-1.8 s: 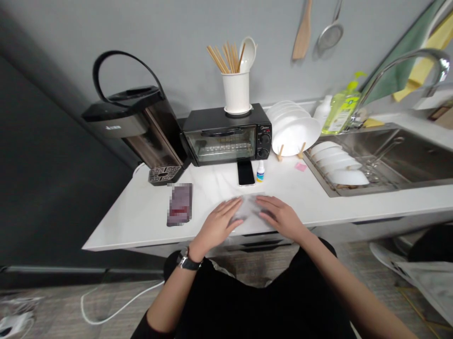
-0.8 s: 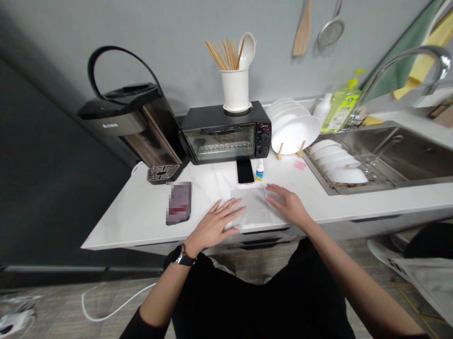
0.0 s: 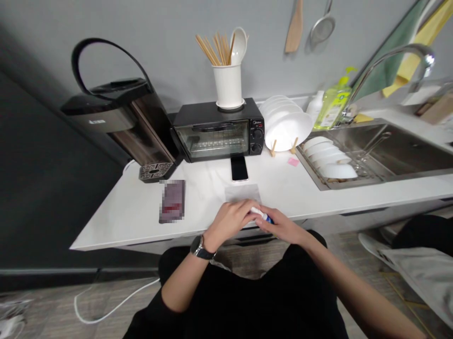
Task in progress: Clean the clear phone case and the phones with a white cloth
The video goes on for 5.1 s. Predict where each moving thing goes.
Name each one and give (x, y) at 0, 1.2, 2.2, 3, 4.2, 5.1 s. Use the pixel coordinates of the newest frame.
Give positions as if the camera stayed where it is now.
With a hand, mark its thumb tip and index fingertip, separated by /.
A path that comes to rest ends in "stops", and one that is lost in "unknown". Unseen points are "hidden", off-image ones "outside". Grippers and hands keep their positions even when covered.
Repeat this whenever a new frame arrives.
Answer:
small white spray bottle with blue label: (263, 216) (251, 195) hidden (258, 217) (269, 163) (269, 163)
left hand: (259, 215)/(260, 209) (216, 195)/(214, 207) (218, 197)/(217, 205) (263, 222)/(249, 218) (237, 191)/(226, 177) (235, 185)/(236, 165)
right hand: (254, 222)/(248, 217) (246, 197)/(236, 185) (254, 197)/(246, 192) (269, 219)/(253, 211) (272, 171)/(286, 158) (242, 157)/(237, 158)

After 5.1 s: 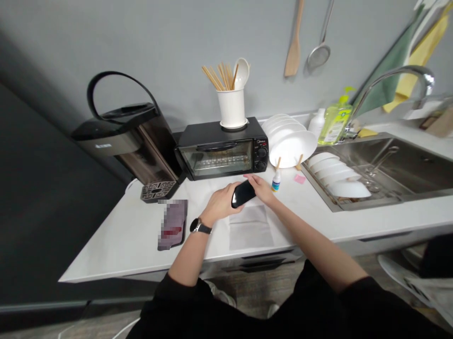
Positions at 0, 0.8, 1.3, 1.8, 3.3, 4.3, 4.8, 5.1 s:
white cloth: (250, 227) (250, 227) (250, 227) (250, 227) (250, 227) (238, 218) (263, 214) (237, 223)
black smartphone: (243, 193) (240, 185) (240, 185) (209, 184) (240, 195) stops
clear phone case: (243, 194) (241, 185) (247, 187) (246, 179) (242, 208) (250, 218) stops
left hand: (241, 206)/(242, 184) (240, 197)/(232, 175) (245, 198)/(233, 175) (215, 183)/(208, 169) (227, 235)/(218, 209) (237, 236)/(230, 202) (242, 235)/(232, 200) (236, 234)/(233, 204)
right hand: (248, 177)/(243, 178) (249, 175)/(246, 180) (250, 175)/(250, 184) (256, 171)/(248, 180) (259, 213)/(261, 207) (231, 242)/(228, 225) (262, 241)/(261, 231) (233, 247)/(230, 230)

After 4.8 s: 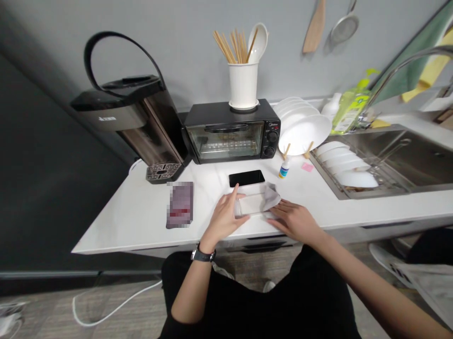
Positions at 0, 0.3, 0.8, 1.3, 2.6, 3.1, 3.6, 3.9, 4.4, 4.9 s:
white cloth: (270, 197) (243, 204) (257, 201) (266, 197) (263, 198) (243, 204) (245, 206) (261, 199) (244, 203) (249, 210)
left hand: (249, 216)/(240, 182) (242, 215)/(241, 186) (250, 219)/(245, 186) (248, 217)/(243, 184) (249, 219)/(243, 186) (247, 219)/(241, 186) (249, 223)/(244, 186) (249, 220)/(243, 185) (249, 222)/(243, 187) (253, 224)/(248, 187)
right hand: (268, 222)/(267, 213) (240, 226)/(236, 211) (269, 228)/(261, 216) (272, 218)/(265, 208) (269, 221)/(261, 210) (248, 225)/(241, 216) (248, 237)/(241, 225) (268, 223)/(260, 213) (246, 227)/(240, 219) (258, 242)/(249, 227)

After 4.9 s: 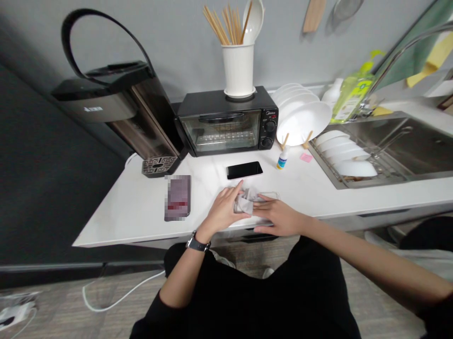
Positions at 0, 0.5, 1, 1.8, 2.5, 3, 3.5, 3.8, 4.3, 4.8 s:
white cloth: (247, 202) (269, 195) (248, 194) (268, 192) (270, 199) (262, 191) (245, 196) (266, 204) (264, 191) (243, 195)
right hand: (255, 232)/(246, 218) (278, 223)/(270, 213) (256, 216)/(249, 207) (276, 221)/(269, 209) (280, 229)/(270, 214) (271, 216)/(264, 207) (251, 216)/(247, 210) (275, 231)/(266, 219) (271, 216)/(265, 208) (246, 218)/(235, 204)

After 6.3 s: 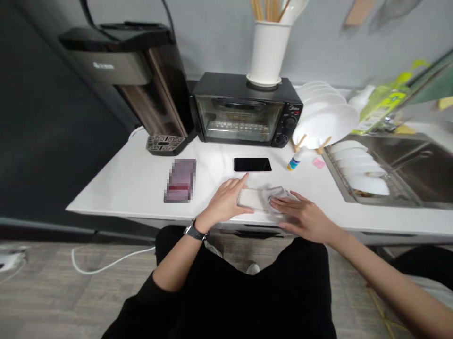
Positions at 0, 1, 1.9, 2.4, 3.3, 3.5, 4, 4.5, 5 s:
white cloth: (275, 200) (248, 191) (275, 192) (251, 192) (263, 204) (247, 193) (250, 200) (266, 203) (274, 196)
right hand: (280, 224)/(268, 203) (246, 214)/(237, 202) (277, 216)/(268, 202) (261, 211)/(252, 198) (267, 229)/(261, 215) (245, 216)/(238, 207) (251, 226)/(247, 216) (270, 228)/(264, 216) (278, 214)/(272, 205)

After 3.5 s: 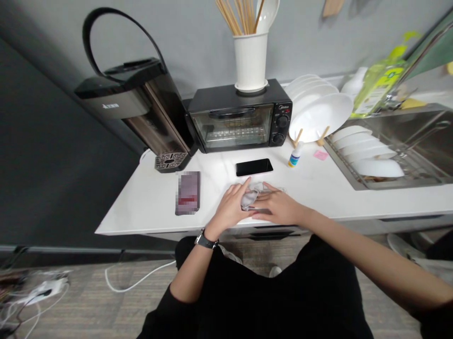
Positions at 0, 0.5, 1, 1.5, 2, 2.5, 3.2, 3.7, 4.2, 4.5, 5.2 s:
white cloth: (251, 196) (255, 202) (272, 203) (279, 195) (266, 193) (252, 191) (252, 193) (251, 196) (267, 199) (256, 192) (271, 192)
right hand: (252, 219)/(245, 211) (260, 227)/(254, 218) (279, 227)/(272, 216) (285, 212)/(278, 204) (271, 209)/(263, 199) (250, 213)/(244, 205) (255, 209)/(248, 201) (253, 217)/(249, 211) (272, 219)/(267, 210) (261, 206)/(252, 199) (275, 208)/(268, 201)

